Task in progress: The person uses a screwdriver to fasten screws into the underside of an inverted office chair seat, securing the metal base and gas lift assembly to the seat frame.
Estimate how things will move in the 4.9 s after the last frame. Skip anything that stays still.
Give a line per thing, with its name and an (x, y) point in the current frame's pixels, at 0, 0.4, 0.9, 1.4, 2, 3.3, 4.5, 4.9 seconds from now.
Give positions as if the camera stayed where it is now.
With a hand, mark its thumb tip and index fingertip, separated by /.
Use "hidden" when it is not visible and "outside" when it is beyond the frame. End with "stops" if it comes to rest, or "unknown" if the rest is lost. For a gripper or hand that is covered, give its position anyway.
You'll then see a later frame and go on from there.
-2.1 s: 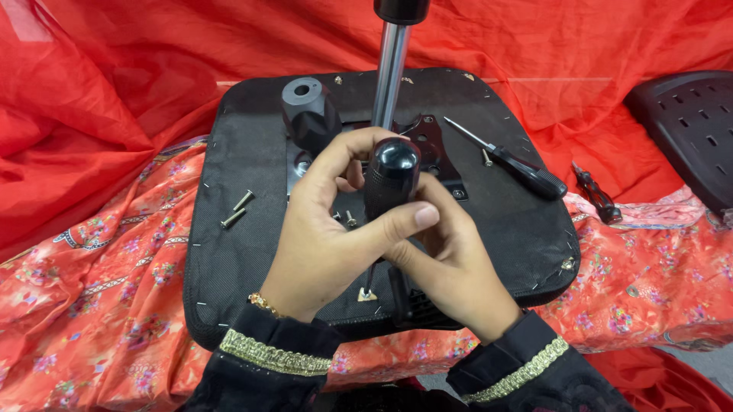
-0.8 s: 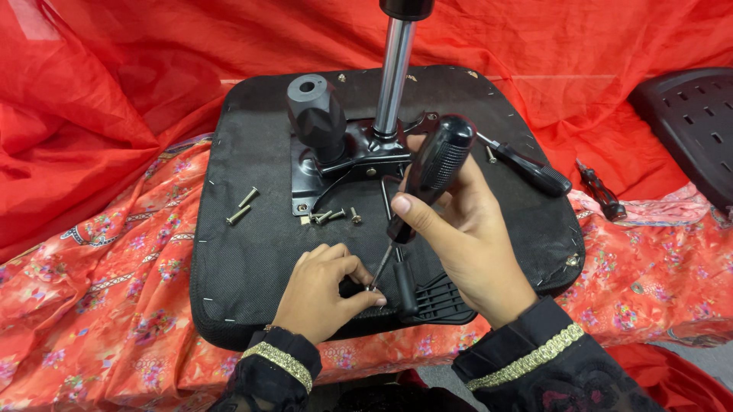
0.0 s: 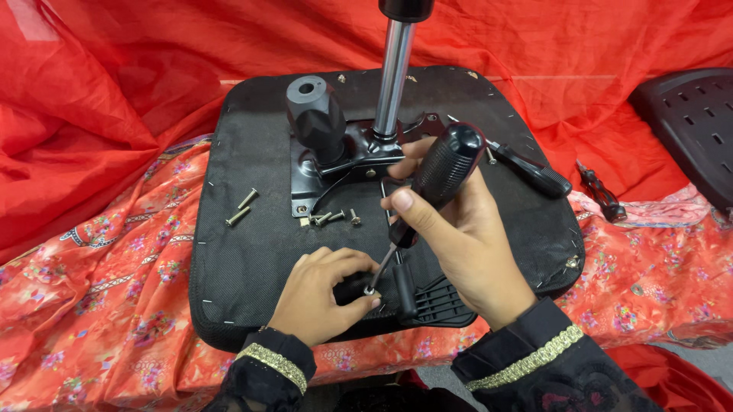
large black-handled screwdriver: (426, 198) (400, 190) (401, 190) (395, 191) (412, 189) (358, 196) (379, 188) (386, 191)
left hand: (376, 303)/(375, 276) (380, 300)/(365, 287) (382, 298)/(363, 292) (379, 299)/(374, 290) (377, 297)/(372, 287) (382, 299)/(363, 294) (378, 305)/(380, 287) (381, 300)/(364, 293)
right hand: (404, 198)/(413, 150) (400, 197)/(403, 137) (402, 191)/(404, 151) (392, 191)/(403, 148) (400, 183)/(423, 146) (364, 182)/(339, 165) (380, 180)/(365, 152) (363, 188)/(391, 144)

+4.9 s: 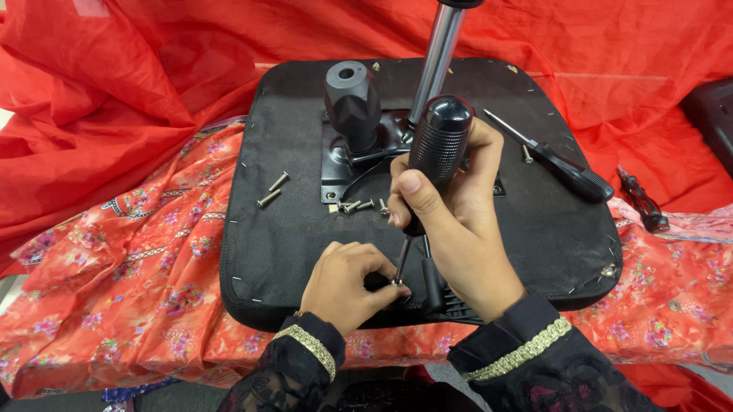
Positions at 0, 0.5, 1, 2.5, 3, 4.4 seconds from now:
large black-handled screwdriver: (428, 181) (431, 177) (424, 177) (430, 178) (443, 175) (434, 174)
right hand: (407, 176)/(437, 133) (410, 177)/(440, 130) (386, 190)/(412, 121) (418, 165)/(451, 118) (422, 160)/(464, 117) (407, 169)/(438, 125)

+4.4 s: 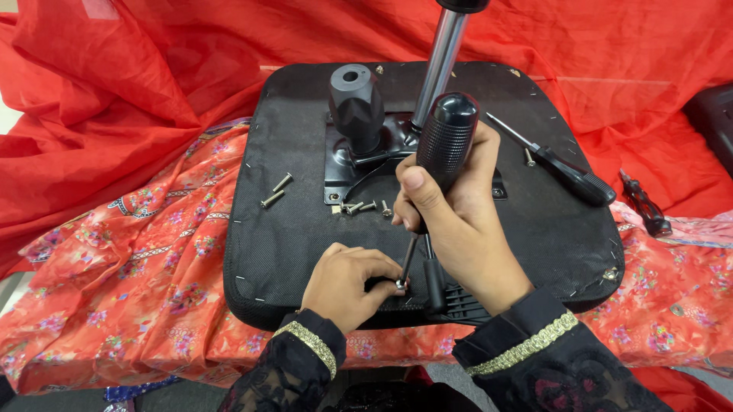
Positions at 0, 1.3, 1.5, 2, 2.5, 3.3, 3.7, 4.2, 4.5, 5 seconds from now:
large black-handled screwdriver: (435, 175) (440, 175) (443, 174) (451, 179) (453, 183) (427, 172) (438, 175) (433, 170) (460, 167) (498, 175)
long silver screw: (402, 284) (402, 282) (401, 283) (399, 283) (402, 285) (403, 284) (402, 284) (401, 285) (399, 281) (386, 255)
left hand: (400, 288)/(399, 281) (406, 296)/(406, 270) (402, 288)/(401, 280) (411, 291)/(392, 278) (400, 285)/(402, 280) (400, 288)/(402, 282) (404, 289)/(396, 282) (397, 290)/(404, 284) (406, 289)/(395, 281) (397, 265)/(387, 260)
right hand: (409, 170)/(440, 127) (427, 176)/(443, 132) (439, 169)/(433, 137) (430, 184)/(452, 149) (421, 190)/(467, 139) (409, 179)/(425, 142) (408, 188)/(438, 143) (419, 180)/(415, 144) (436, 181)/(449, 128) (495, 162)/(507, 139)

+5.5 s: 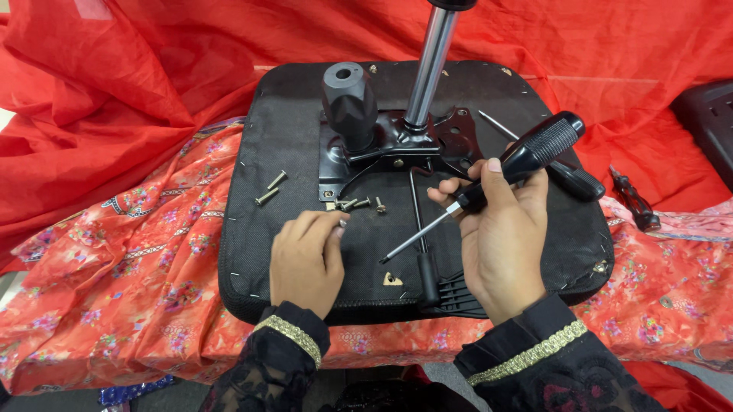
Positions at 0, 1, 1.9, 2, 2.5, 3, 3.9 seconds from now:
large black-handled screwdriver: (493, 181) (486, 182) (601, 166) (617, 164) (640, 178) (640, 178) (609, 190)
long silver screw: (341, 222) hidden (315, 196) stops
left hand: (337, 230)/(343, 219) (327, 226)/(320, 191) (390, 267)/(393, 248) (387, 279)/(401, 248) (352, 217)/(361, 199) (467, 216)/(469, 204) (478, 257)/(449, 247)
right hand: (494, 161)/(501, 159) (476, 169)/(487, 164) (623, 140)/(626, 145) (635, 142)/(645, 145) (648, 160)/(662, 156) (632, 167)/(656, 149) (593, 188)/(612, 168)

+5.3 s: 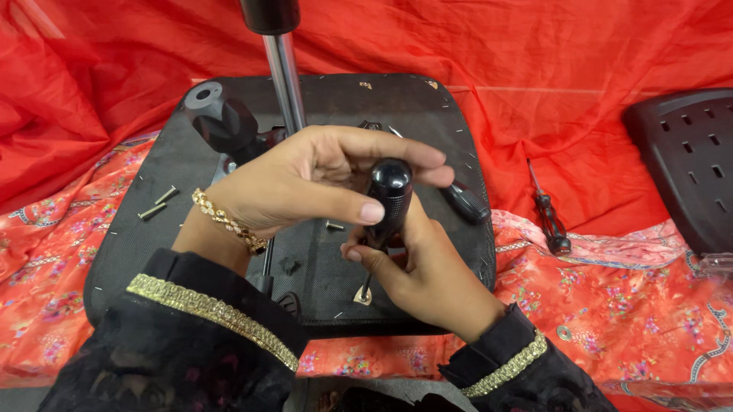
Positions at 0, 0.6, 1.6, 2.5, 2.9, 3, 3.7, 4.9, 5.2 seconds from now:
large black-handled screwdriver: (384, 217) (381, 217) (382, 208) (384, 218) (384, 211) (385, 212) (372, 203) (378, 207) (378, 213)
left hand: (377, 213)/(428, 164) (414, 229)/(418, 168) (378, 207)/(401, 144) (396, 230)/(399, 170) (399, 225)/(389, 158) (401, 227)/(396, 159) (368, 191)/(389, 137) (392, 197)/(387, 135) (371, 185)/(381, 151)
right hand: (355, 249)/(361, 209) (352, 255)/(353, 223) (367, 244)/(367, 203) (366, 248)/(365, 214) (370, 244)/(373, 191) (370, 238)/(368, 196) (384, 220)/(393, 171) (395, 232)/(394, 183) (380, 237)/(395, 172)

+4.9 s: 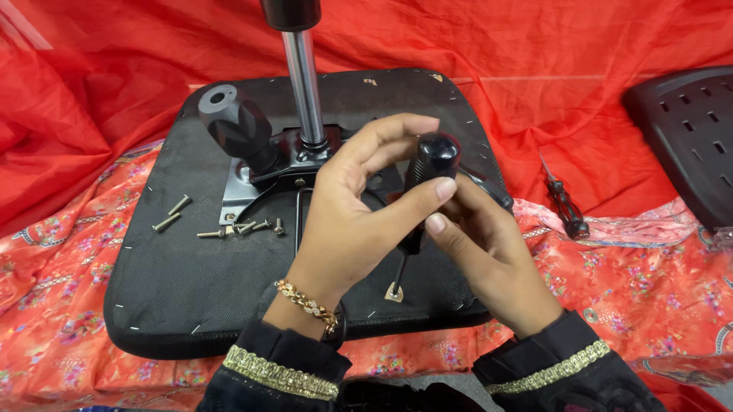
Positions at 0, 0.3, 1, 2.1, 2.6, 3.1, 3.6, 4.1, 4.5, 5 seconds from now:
large black-handled screwdriver: (421, 203) (422, 209) (429, 199) (429, 197) (422, 197) (421, 190) (420, 190) (422, 190) (415, 189) (411, 193)
left hand: (447, 190)/(435, 128) (423, 179)/(426, 144) (390, 301)/(398, 290) (390, 307)/(400, 289) (391, 308)/(393, 292) (389, 307)/(399, 291) (390, 307)/(401, 291) (388, 305)/(405, 294) (395, 308)/(391, 291) (406, 230)/(431, 208)
right hand: (435, 227)/(428, 178) (421, 233)/(430, 166) (434, 198)/(453, 120) (411, 180)/(438, 109) (395, 181)/(417, 111) (421, 180)/(431, 108) (423, 176)/(434, 115) (423, 187)/(437, 117) (406, 178)/(434, 104) (399, 182)/(405, 108)

